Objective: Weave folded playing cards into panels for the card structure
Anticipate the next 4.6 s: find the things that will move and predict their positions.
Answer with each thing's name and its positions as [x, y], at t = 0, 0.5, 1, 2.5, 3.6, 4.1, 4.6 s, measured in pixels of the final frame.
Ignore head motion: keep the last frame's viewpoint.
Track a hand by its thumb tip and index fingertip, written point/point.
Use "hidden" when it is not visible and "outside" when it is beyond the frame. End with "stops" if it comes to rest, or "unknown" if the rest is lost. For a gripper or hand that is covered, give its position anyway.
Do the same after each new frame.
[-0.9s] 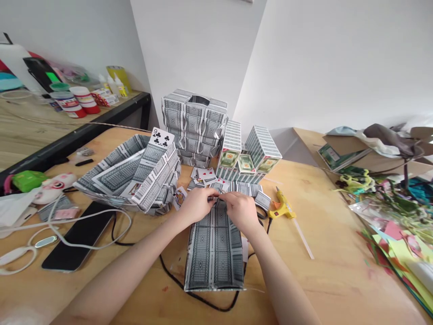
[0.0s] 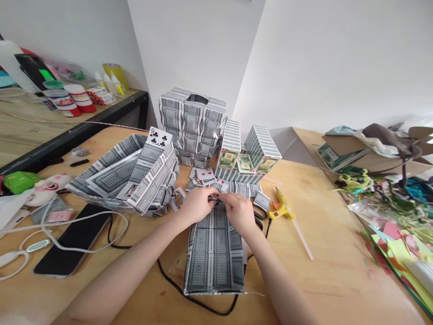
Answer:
open rectangular tray of woven playing cards: [214, 248] [215, 247] [223, 238] [212, 259] [208, 264] [203, 263] [199, 263]
left hand: [214, 201]/[223, 195] [214, 198]/[218, 197] [214, 191]/[218, 187] [221, 199]/[228, 194] [221, 206]/[231, 205] [220, 207]/[230, 208] [222, 207]/[229, 208]
right hand: [227, 200]/[218, 200] [237, 209]/[235, 198] [234, 199]/[231, 187] [242, 197]/[233, 196] [242, 213]/[231, 209] [239, 214]/[233, 217] [237, 211]/[232, 214]

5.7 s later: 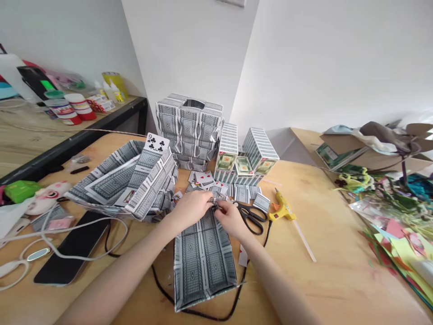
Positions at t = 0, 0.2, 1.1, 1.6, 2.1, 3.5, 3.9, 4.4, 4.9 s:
open rectangular tray of woven playing cards: [204, 255] [204, 253] [205, 251] [203, 241] [206, 243] [216, 256] [221, 256] [215, 248] [213, 248]
left hand: [211, 203]/[210, 203] [207, 201]/[210, 202] [200, 197]/[210, 191] [196, 196]/[203, 200] [197, 198]/[204, 201] [210, 202]/[211, 209] [205, 204]/[212, 201] [191, 213]/[200, 202] [190, 210]/[199, 204]
right hand: [218, 212]/[211, 212] [217, 212]/[209, 209] [217, 211]/[215, 197] [224, 200]/[224, 192] [223, 197]/[219, 197] [218, 206]/[213, 205] [219, 201]/[214, 202] [207, 190]/[204, 194] [203, 196]/[202, 196]

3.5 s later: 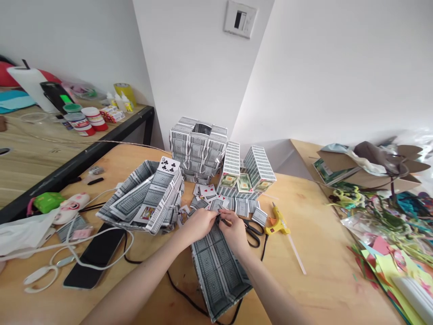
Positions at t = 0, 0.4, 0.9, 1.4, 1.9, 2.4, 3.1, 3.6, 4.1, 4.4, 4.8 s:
open rectangular tray of woven playing cards: [220, 268] [224, 269] [218, 260] [217, 261] [223, 259] stops
folded playing card: [201, 205] [201, 205] [201, 205] [203, 211] [221, 210] [219, 209] [219, 212] stops
left hand: [215, 218]/[215, 224] [210, 219]/[216, 216] [197, 227]/[206, 216] [197, 225]/[204, 218] [206, 220]/[209, 213] [210, 208]/[214, 208] [204, 223]/[211, 218] [204, 222]/[210, 220] stops
right hand: [222, 222]/[217, 220] [222, 216]/[218, 217] [212, 206]/[209, 209] [208, 210]/[207, 210] [229, 214]/[231, 206] [233, 217]/[229, 210] [228, 218]/[221, 215] [229, 222]/[224, 219] [229, 221]/[225, 217] stops

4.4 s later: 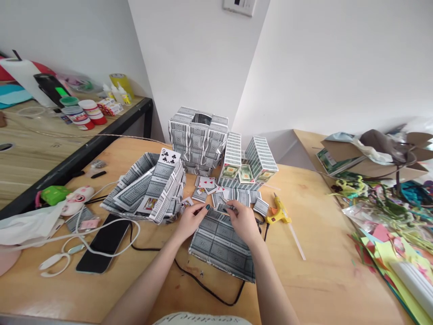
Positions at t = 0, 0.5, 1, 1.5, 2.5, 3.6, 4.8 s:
folded playing card: [220, 202] [219, 202] [215, 208] [213, 210] [206, 211] [206, 212] [211, 216]
left hand: [207, 209]/[210, 207] [207, 209]/[210, 210] [207, 209]/[212, 209] [205, 209]/[208, 215] [207, 215]/[212, 208] [205, 216]/[208, 218] [205, 216]/[212, 208]
right hand: [229, 209]/[225, 207] [229, 208]/[224, 205] [222, 208]/[218, 206] [220, 208]/[218, 206] [217, 207]/[214, 209] [212, 209]/[208, 213] [217, 213]/[212, 212]

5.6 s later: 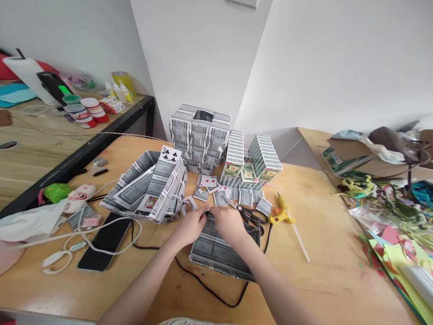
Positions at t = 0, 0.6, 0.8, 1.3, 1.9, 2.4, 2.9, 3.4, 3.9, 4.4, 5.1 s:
folded playing card: [210, 215] [209, 215] [211, 215] [216, 215] [220, 218] [221, 221] [223, 221] [218, 219] [216, 219] [204, 218] [203, 219]
left hand: [206, 216]/[212, 206] [206, 216]/[212, 206] [209, 214]/[214, 206] [210, 212]/[215, 209] [211, 215]/[217, 215] [212, 217]/[213, 220] [213, 217]/[215, 218] [211, 216]/[217, 215] [211, 214]/[216, 215] [197, 224]/[206, 212] unknown
right hand: [217, 215]/[213, 215] [216, 216]/[212, 215] [216, 214]/[212, 214] [227, 215]/[223, 216] [226, 217]/[221, 215] [228, 221]/[225, 221] [226, 225]/[224, 221] [227, 219]/[220, 218] [225, 219]/[219, 218] [213, 216]/[207, 215] [210, 217]/[205, 217]

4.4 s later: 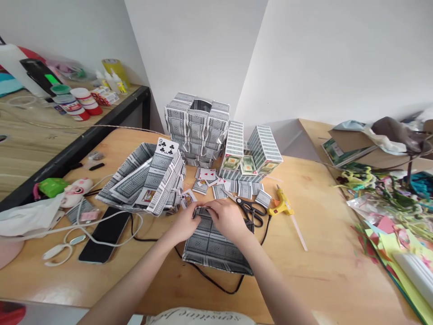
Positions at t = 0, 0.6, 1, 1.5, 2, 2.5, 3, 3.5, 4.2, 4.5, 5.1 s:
open rectangular tray of woven playing cards: [219, 242] [219, 241] [219, 243] [219, 243] [219, 250] [219, 252] [219, 251] [220, 250] [219, 251] [217, 247] [220, 245]
right hand: [211, 209]/[206, 208] [209, 210]/[204, 210] [207, 211]/[205, 213] [205, 212]/[204, 213] [209, 212]/[208, 216] [205, 215]/[204, 217] [212, 209]/[210, 214] [210, 210]/[209, 213] [217, 216]/[212, 213] [217, 214]/[210, 212] [226, 215]/[220, 208]

